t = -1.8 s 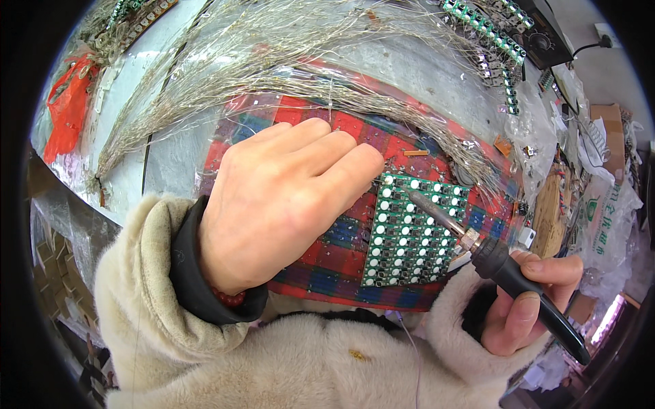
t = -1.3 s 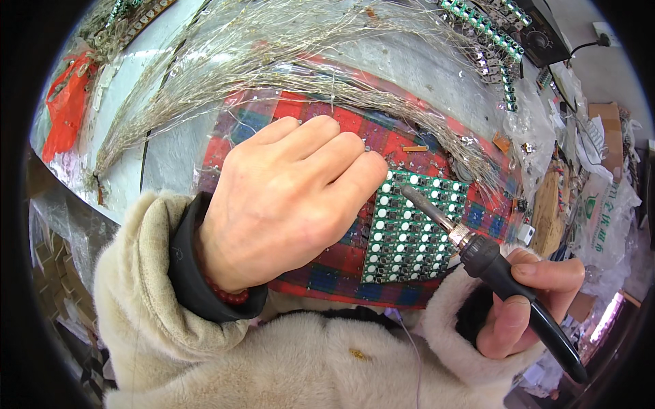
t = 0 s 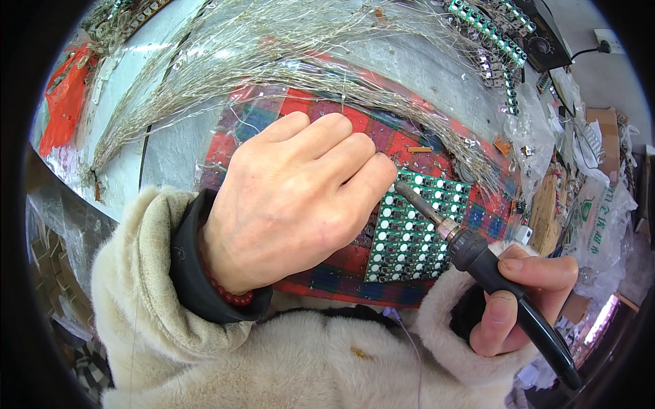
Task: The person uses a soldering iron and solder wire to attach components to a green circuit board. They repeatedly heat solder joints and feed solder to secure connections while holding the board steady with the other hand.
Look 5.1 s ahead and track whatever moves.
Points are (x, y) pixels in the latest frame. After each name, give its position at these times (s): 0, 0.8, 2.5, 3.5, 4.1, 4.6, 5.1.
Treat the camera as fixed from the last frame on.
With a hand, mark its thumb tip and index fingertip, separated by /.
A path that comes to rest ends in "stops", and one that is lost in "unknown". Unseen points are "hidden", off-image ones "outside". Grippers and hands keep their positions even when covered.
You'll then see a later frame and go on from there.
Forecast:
thin silver LED wire string: (343, 102) (356, 101) (356, 102) (352, 104) stops
right hand: (498, 310)/(517, 267) (483, 294)/(512, 265) (508, 308)/(517, 273) (476, 308)/(511, 268) (482, 309)/(507, 267) (502, 310)/(511, 272) (496, 311)/(511, 269)

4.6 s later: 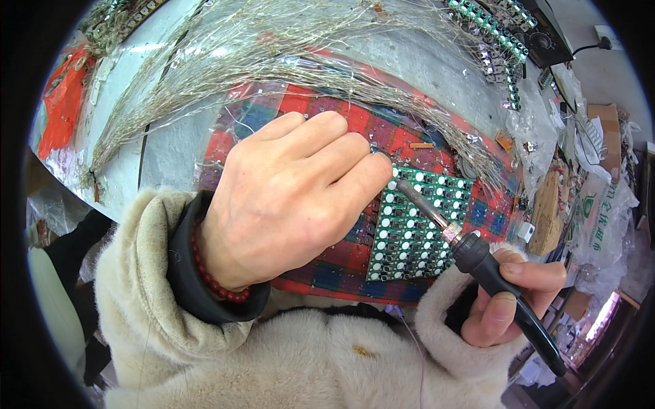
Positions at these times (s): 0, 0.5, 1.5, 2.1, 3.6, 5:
black soldering iron: (474, 255) (471, 254) (472, 256) (475, 253) (546, 240) (552, 214)
left hand: (347, 191)/(370, 167) (347, 188)/(368, 165) (343, 185)/(370, 167) (340, 181)/(364, 168) (96, 148)/(115, 124) (315, 184)/(350, 165)
right hand: (505, 309)/(514, 270) (499, 309)/(514, 267) (497, 311)/(516, 265) (503, 310)/(515, 265) (559, 301)/(543, 264) (558, 275)/(549, 236)

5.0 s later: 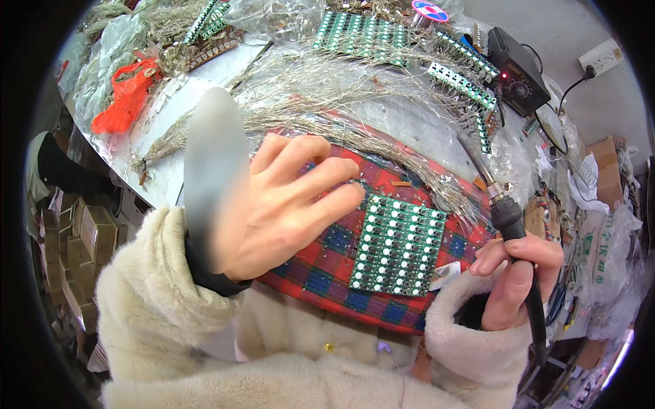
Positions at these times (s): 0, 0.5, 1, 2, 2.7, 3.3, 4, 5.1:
black soldering iron: (509, 219) (485, 222) (494, 229) (533, 217) (524, 195) (533, 185) (524, 202) (510, 221)
thin silver LED wire string: hidden hidden hidden (396, 155) (416, 174) (395, 171) (430, 216) (356, 172)
left hand: (317, 204)/(343, 189) (319, 205)/(337, 188) (203, 150)/(209, 137) (379, 172)/(390, 160) (401, 180)/(403, 170) (384, 181)/(397, 172) (427, 233)/(442, 226) (433, 259)/(435, 251)
right hand: (524, 272)/(514, 243) (498, 269)/(490, 244) (518, 268)/(505, 250) (552, 262)/(539, 237) (521, 233)/(519, 212) (478, 232)/(521, 202) (465, 256)/(512, 233) (446, 272)/(503, 257)

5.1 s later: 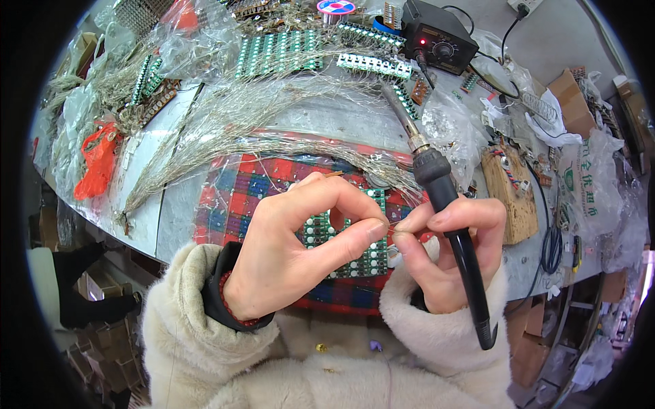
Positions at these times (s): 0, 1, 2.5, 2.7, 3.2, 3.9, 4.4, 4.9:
black soldering iron: (435, 177) (409, 219) (365, 201) (376, 198) (365, 198) (376, 200) (379, 216) (382, 207)
thin silver LED wire string: (268, 176) (270, 179) (272, 164) (275, 163) (275, 160) (268, 173) (271, 177) (276, 167)
small white battery tester: (411, 253) (396, 254) (354, 255) (356, 251) (350, 253) (348, 250) (348, 250) (349, 245)
left hand: (366, 235)/(366, 227) (359, 263)/(358, 258) (327, 251)/(322, 244) (326, 252)/(322, 246) (321, 248)/(316, 242) (328, 260)/(331, 249) (327, 258)/(321, 250) (322, 243)/(310, 235)
right hand: (386, 245)/(434, 215) (393, 267)/(399, 242) (350, 275)/(352, 230) (353, 274)/(358, 226) (349, 275)/(353, 229) (358, 250)/(377, 225) (355, 271)/(373, 249) (348, 275)/(365, 235)

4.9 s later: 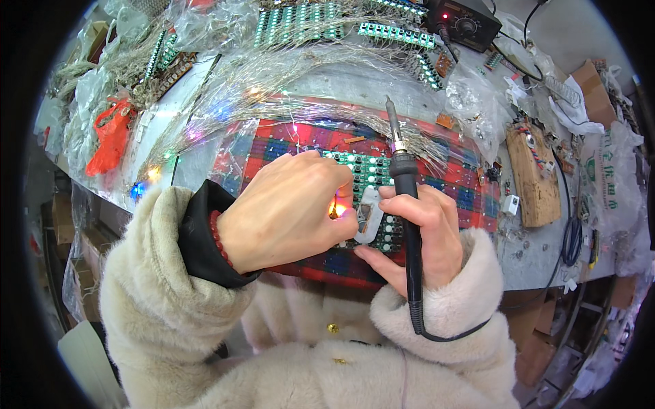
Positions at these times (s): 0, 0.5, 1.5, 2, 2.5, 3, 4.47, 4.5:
black soldering iron: (405, 176) (414, 175) (375, 162) (440, 202) (453, 209) (434, 207) (405, 215) (405, 214)
thin silver LED wire string: (294, 131) (288, 130) (274, 129) (280, 111) (286, 115) stops
small white battery tester: (368, 214) (379, 215) (383, 206) stops
left hand: (340, 211)/(327, 204) (327, 214)/(322, 208) (306, 227)/(301, 215) (297, 182)/(294, 171) (301, 183)/(298, 172) (303, 180)/(301, 169) stops
right hand: (365, 248)/(387, 202) (384, 245)/(401, 201) (332, 239)/(349, 211) (452, 241)/(463, 223) (478, 225)/(490, 211) (457, 217)/(481, 204) (412, 221)/(463, 219) (412, 218)/(464, 221)

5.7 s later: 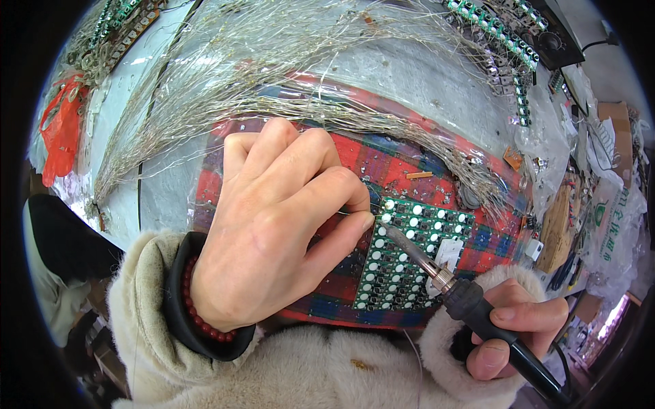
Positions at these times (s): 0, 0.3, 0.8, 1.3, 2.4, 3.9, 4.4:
right hand: (488, 356)/(515, 307) (496, 354)/(519, 306) (486, 373)/(501, 317) (497, 365)/(513, 315) (482, 359)/(504, 310) (494, 347)/(515, 301) (493, 346)/(513, 301)

